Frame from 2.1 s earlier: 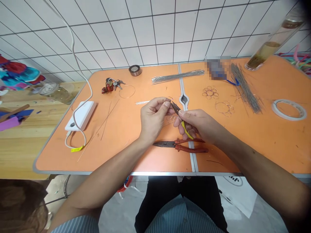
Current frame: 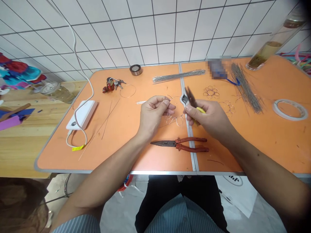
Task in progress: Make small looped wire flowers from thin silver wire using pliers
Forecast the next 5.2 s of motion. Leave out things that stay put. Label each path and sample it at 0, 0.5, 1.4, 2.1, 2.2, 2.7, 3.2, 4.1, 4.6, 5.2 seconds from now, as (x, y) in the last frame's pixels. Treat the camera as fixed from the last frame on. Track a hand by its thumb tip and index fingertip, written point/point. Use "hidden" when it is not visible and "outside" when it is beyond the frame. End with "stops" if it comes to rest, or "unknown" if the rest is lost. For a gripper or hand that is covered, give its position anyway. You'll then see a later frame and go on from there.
yellow-handled pliers: (195, 106) (196, 105) (192, 107) (189, 109) (189, 108) (191, 108) (190, 108) (189, 109) (189, 109) (206, 116)
looped silver wire flower piece: (173, 116) (175, 121) (173, 126) (174, 125) (174, 125) (174, 125) (174, 126) (174, 126) (173, 125) (150, 104)
left hand: (172, 98)/(169, 102) (179, 103)/(177, 110) (179, 108)/(176, 112) (178, 111)/(177, 115) (178, 111)/(177, 114) (177, 111)/(176, 113) (178, 115)/(177, 115) (176, 114)/(176, 114) (178, 111)/(174, 113) (143, 88)/(139, 90)
right hand: (183, 106)/(186, 115) (187, 108)/(188, 111) (184, 111)/(185, 114) (182, 113)/(184, 117) (182, 113)/(184, 116) (183, 112)/(184, 115) (183, 112)/(184, 116) (182, 113)/(183, 117) (182, 110)/(184, 115) (203, 117)/(210, 119)

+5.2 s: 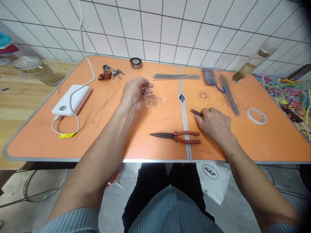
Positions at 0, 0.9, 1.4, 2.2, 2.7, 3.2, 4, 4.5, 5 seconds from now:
yellow-handled pliers: (199, 115) (195, 114) (192, 114) stops
looped silver wire flower piece: (153, 98) (128, 82) (135, 83) (172, 116) (172, 114) (172, 117) (174, 115) (174, 115) (173, 121)
left hand: (148, 81)/(145, 82) (117, 58)/(115, 65) (122, 56)/(119, 64) (175, 103)/(173, 104) (174, 103)/(172, 103) (176, 104)/(175, 106) (173, 94)/(175, 105) (174, 103)/(176, 105) (179, 107)/(179, 110)
right hand: (197, 115)/(201, 118) (149, 94)/(150, 96) (155, 88)/(155, 86) (185, 106)/(185, 107) (184, 111)/(183, 113) (183, 110)/(183, 113) (184, 106)/(186, 106) (184, 107)/(185, 106) (183, 107)/(182, 107)

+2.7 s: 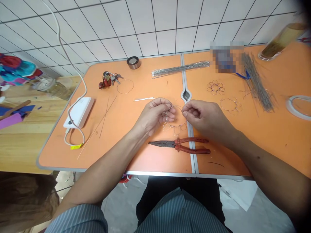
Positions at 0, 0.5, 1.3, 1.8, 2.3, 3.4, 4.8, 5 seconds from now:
looped silver wire flower piece: (171, 120) (171, 122) (173, 119) (174, 120) (173, 127) (173, 127) (170, 121) (168, 121)
left hand: (172, 106)/(170, 107) (174, 107)/(174, 109) (170, 95)/(175, 107) (174, 105)/(175, 108) (179, 110)/(180, 113) (180, 112)/(180, 112) (173, 106)/(169, 111) (170, 105)/(166, 111)
right hand: (186, 114)/(185, 117) (185, 113)/(186, 116) (186, 108)/(188, 108) (187, 109)/(188, 107) (185, 109)/(184, 109) (186, 109)/(188, 113) (183, 109)/(184, 110) (184, 110)/(183, 110)

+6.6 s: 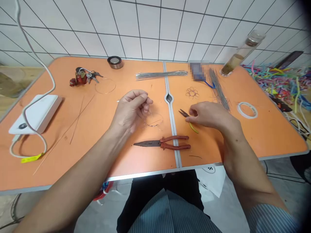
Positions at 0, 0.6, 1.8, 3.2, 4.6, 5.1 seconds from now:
yellow-handled pliers: (190, 120) (186, 117) (174, 118) (172, 109) (171, 108) (174, 109)
looped silver wire flower piece: (151, 116) (150, 118) (157, 120) stops
left hand: (150, 97)/(146, 97) (152, 95)/(149, 96) (162, 104)/(160, 106) (157, 98)/(156, 101) (160, 102)/(158, 106) (160, 103)/(158, 108)
right hand: (190, 117)/(196, 118) (189, 114)/(189, 115) (170, 109)/(167, 111) (168, 107)/(166, 117) (169, 108)/(177, 115) (168, 108)/(176, 114)

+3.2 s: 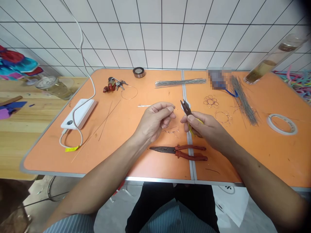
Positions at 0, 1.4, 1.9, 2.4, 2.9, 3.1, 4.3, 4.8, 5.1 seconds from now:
left hand: (176, 107)/(174, 109) (178, 111)/(176, 114) (178, 111)/(176, 115) (177, 111)/(173, 117) (179, 109)/(174, 115) stops
right hand: (186, 115)/(183, 125) (186, 116)/(194, 124) (185, 117)/(193, 122) (185, 117)/(195, 122) (184, 115)/(194, 121) (185, 116)/(188, 128) (186, 115)/(187, 134) stops

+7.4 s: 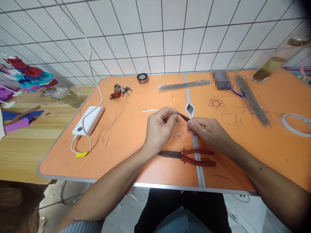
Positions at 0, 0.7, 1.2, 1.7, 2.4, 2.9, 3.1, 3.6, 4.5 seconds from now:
left hand: (177, 114)/(179, 118) (178, 116)/(178, 118) (178, 116)/(178, 118) (179, 114)/(177, 117) (181, 115)/(178, 119) (180, 115)/(178, 119) (179, 115)/(177, 119) (181, 115)/(177, 120) (187, 118)/(179, 121)
right hand: (187, 121)/(191, 134) (187, 121)/(196, 134) (186, 123)/(198, 132) (187, 121)/(199, 130) (187, 120)/(194, 130) (187, 121)/(197, 130) (187, 121)/(196, 130) (186, 121)/(194, 130) (190, 119)/(191, 125)

